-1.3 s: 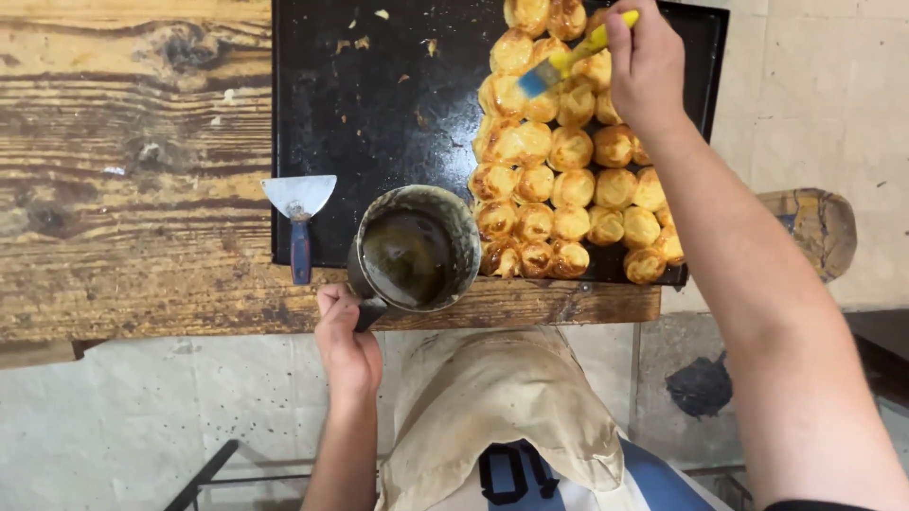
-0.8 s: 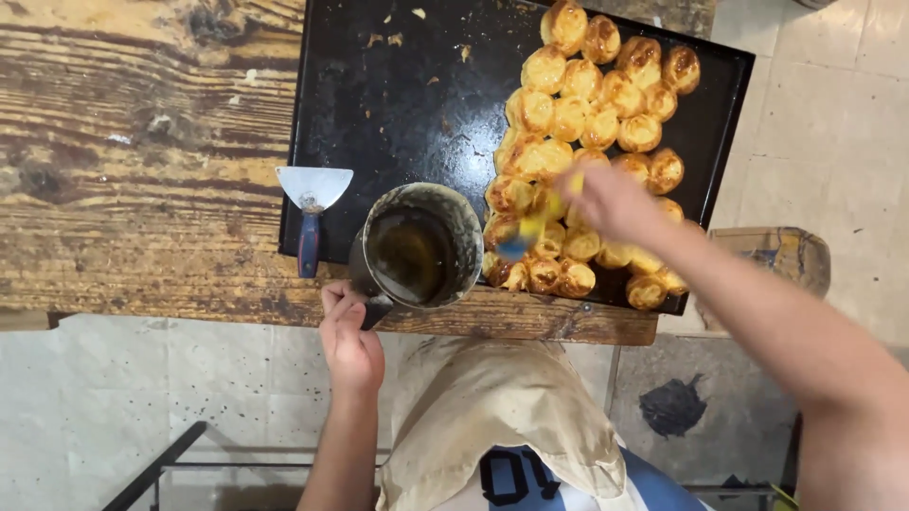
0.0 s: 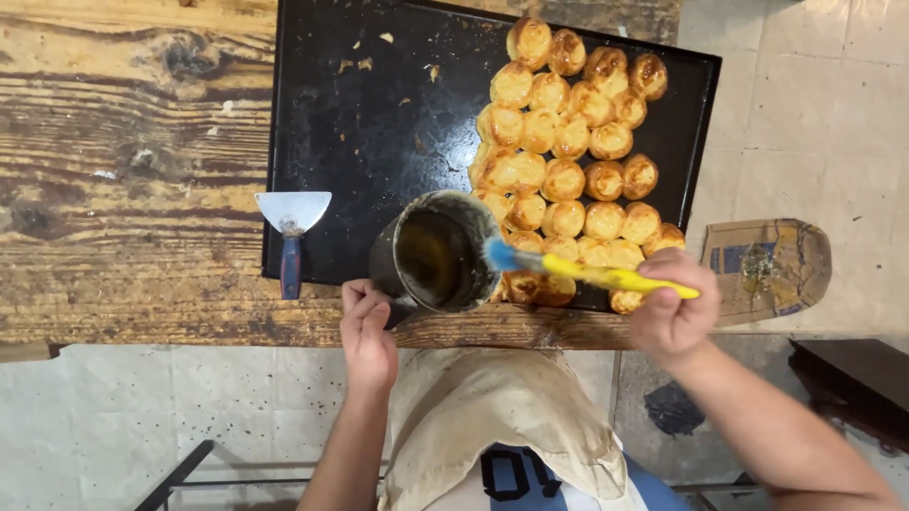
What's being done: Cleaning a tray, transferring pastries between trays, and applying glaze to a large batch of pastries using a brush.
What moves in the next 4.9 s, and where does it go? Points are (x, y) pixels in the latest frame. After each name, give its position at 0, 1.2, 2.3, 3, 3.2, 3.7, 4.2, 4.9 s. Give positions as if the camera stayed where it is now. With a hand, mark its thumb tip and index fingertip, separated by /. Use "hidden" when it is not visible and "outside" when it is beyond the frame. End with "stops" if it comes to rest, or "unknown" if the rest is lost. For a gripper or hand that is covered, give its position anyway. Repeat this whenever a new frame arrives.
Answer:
dark metal glaze pot with handle: (438, 253) (448, 263) (529, 260) (468, 261) (475, 259) (509, 250) (536, 234) (506, 236)
yellow pastry brush with blue bristles: (585, 273) (595, 56) (602, 246) (650, 88) (597, 241) (622, 246) (683, 132) (636, 233)
left hand: (381, 304)/(369, 327) (395, 330)/(403, 342) (464, 301)/(457, 322) (410, 330)/(420, 342) (418, 321)/(427, 338) (455, 303)/(457, 322) (477, 279)/(472, 301) (454, 290)/(456, 306)
right hand: (668, 296)/(646, 278) (610, 57)/(621, 66) (656, 217)/(641, 211) (697, 72)/(685, 75) (614, 246)/(620, 245) (687, 252)/(671, 234) (758, 98)/(727, 97) (658, 205)/(654, 200)

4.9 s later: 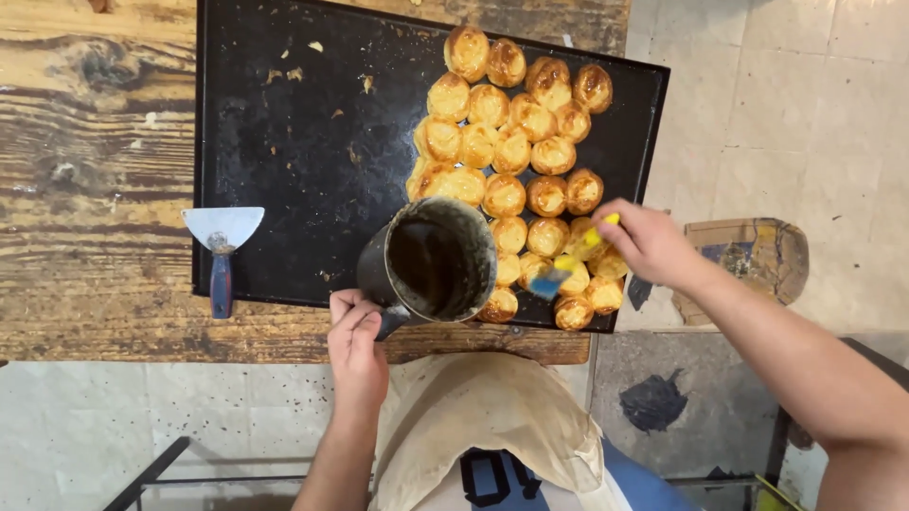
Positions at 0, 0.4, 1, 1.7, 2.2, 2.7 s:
dark metal glaze pot with handle: (433, 261) (439, 274) (469, 285) (467, 300) (464, 302) (474, 319)
yellow pastry brush with blue bristles: (575, 255) (631, 181) (653, 187) (683, 170) (647, 268) (585, 351)
left hand: (375, 318)/(379, 334) (371, 333)/(375, 349) (392, 331)/(400, 347) (392, 341)/(398, 358) (389, 342)/(392, 353) (407, 341)/(402, 363)
right hand: (596, 228)/(594, 221) (673, 160)/(671, 158) (705, 158)/(695, 162) (736, 169)/(727, 168) (660, 278)/(668, 266) (672, 388)/(662, 365)

